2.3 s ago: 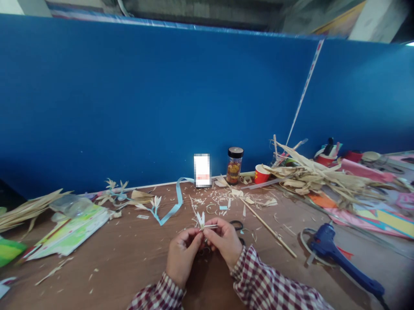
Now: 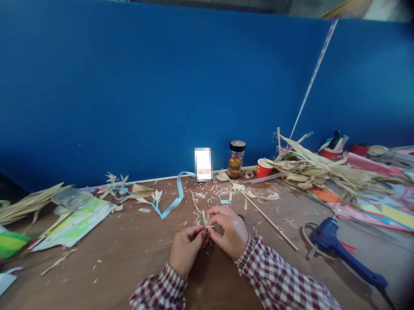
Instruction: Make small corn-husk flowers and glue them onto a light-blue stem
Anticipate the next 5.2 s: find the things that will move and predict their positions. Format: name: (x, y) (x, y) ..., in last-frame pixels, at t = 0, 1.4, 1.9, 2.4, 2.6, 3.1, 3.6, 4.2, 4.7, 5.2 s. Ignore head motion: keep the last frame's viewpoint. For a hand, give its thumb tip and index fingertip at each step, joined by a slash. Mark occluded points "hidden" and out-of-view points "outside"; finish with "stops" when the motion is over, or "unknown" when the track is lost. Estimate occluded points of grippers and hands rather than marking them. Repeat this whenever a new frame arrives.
small corn-husk flower: (206, 222) (201, 221) (201, 220) (199, 216) (202, 217) (202, 219) (203, 220) (201, 221) stops
left hand: (208, 231)/(211, 228) (201, 228)/(203, 223) (202, 227)/(204, 224) (203, 225)/(203, 224) (204, 227)/(206, 225) (204, 227)/(204, 223) (204, 228)/(205, 225) (202, 226)/(205, 219) stops
right hand: (213, 227)/(210, 228) (210, 230)/(204, 232) (209, 231)/(203, 229) (211, 226)/(209, 226) (210, 223)/(208, 222) (210, 228)/(207, 216) (211, 228)/(204, 228) (209, 232)/(201, 232) (211, 229)/(206, 231) (207, 224)/(205, 220)

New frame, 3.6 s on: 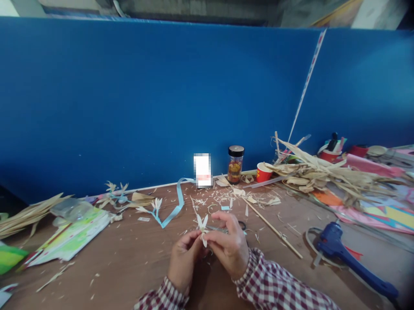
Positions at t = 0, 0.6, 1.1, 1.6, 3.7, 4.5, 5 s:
blue hot glue gun: (334, 243) (334, 243) (334, 243) (334, 243) (314, 206) (221, 206) (221, 207)
right hand: (212, 237)/(204, 237) (209, 241)/(201, 242) (211, 238)/(206, 240) (207, 233)/(205, 228) (292, 222)/(294, 233) (207, 229)/(213, 227) (209, 227)/(214, 227)

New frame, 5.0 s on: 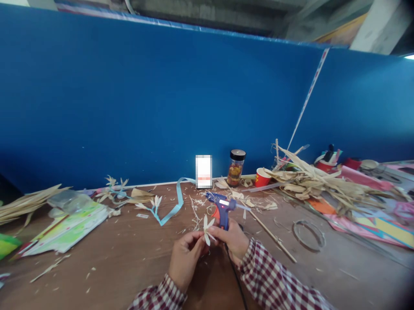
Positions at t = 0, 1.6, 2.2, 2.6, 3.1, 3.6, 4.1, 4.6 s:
small corn-husk flower: (207, 229) (194, 222) stops
blue hot glue gun: (222, 208) hidden (224, 227) (225, 229) (227, 225) (225, 227) (231, 222) (227, 224)
left hand: (207, 236)/(210, 236) (193, 228)/(196, 226) stops

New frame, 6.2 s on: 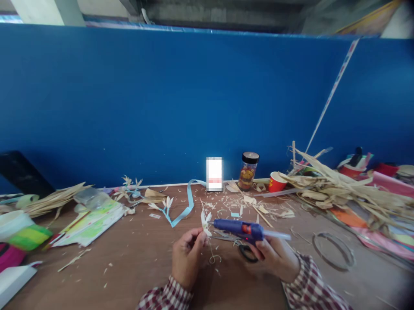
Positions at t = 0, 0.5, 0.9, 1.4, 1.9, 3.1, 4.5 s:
small corn-husk flower: (206, 224) (209, 228) (207, 224) (218, 236) (219, 236) (219, 236) (214, 229)
blue hot glue gun: (246, 231) (312, 233) (314, 242) stops
left hand: (205, 234)/(207, 232) (209, 238)/(211, 234) (210, 236)/(209, 234) (216, 246)/(218, 242) (216, 247)/(214, 240) (215, 249)/(218, 243) (217, 241)/(215, 237)
right hand: (255, 238)/(256, 253) (323, 249)/(320, 236) (346, 252)/(341, 241) (221, 248)/(220, 239) (219, 244)/(222, 239) (218, 246)/(218, 241) (220, 238)/(218, 232)

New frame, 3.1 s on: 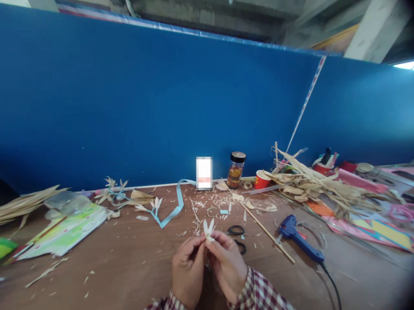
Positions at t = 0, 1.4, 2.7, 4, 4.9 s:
right hand: (208, 240)/(208, 236) (209, 234)/(208, 229) (206, 239)/(206, 235) (209, 243)/(210, 229) (218, 247)/(212, 246)

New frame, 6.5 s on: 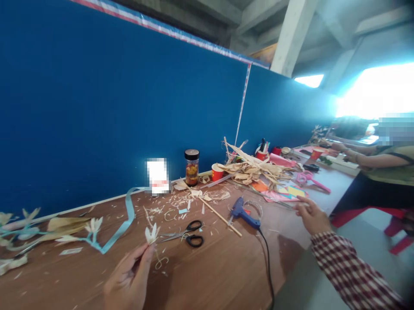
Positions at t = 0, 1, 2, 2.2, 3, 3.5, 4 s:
left hand: (151, 251)/(148, 245) (155, 255)/(154, 247) (153, 254)/(154, 246) (154, 253)/(155, 247) stops

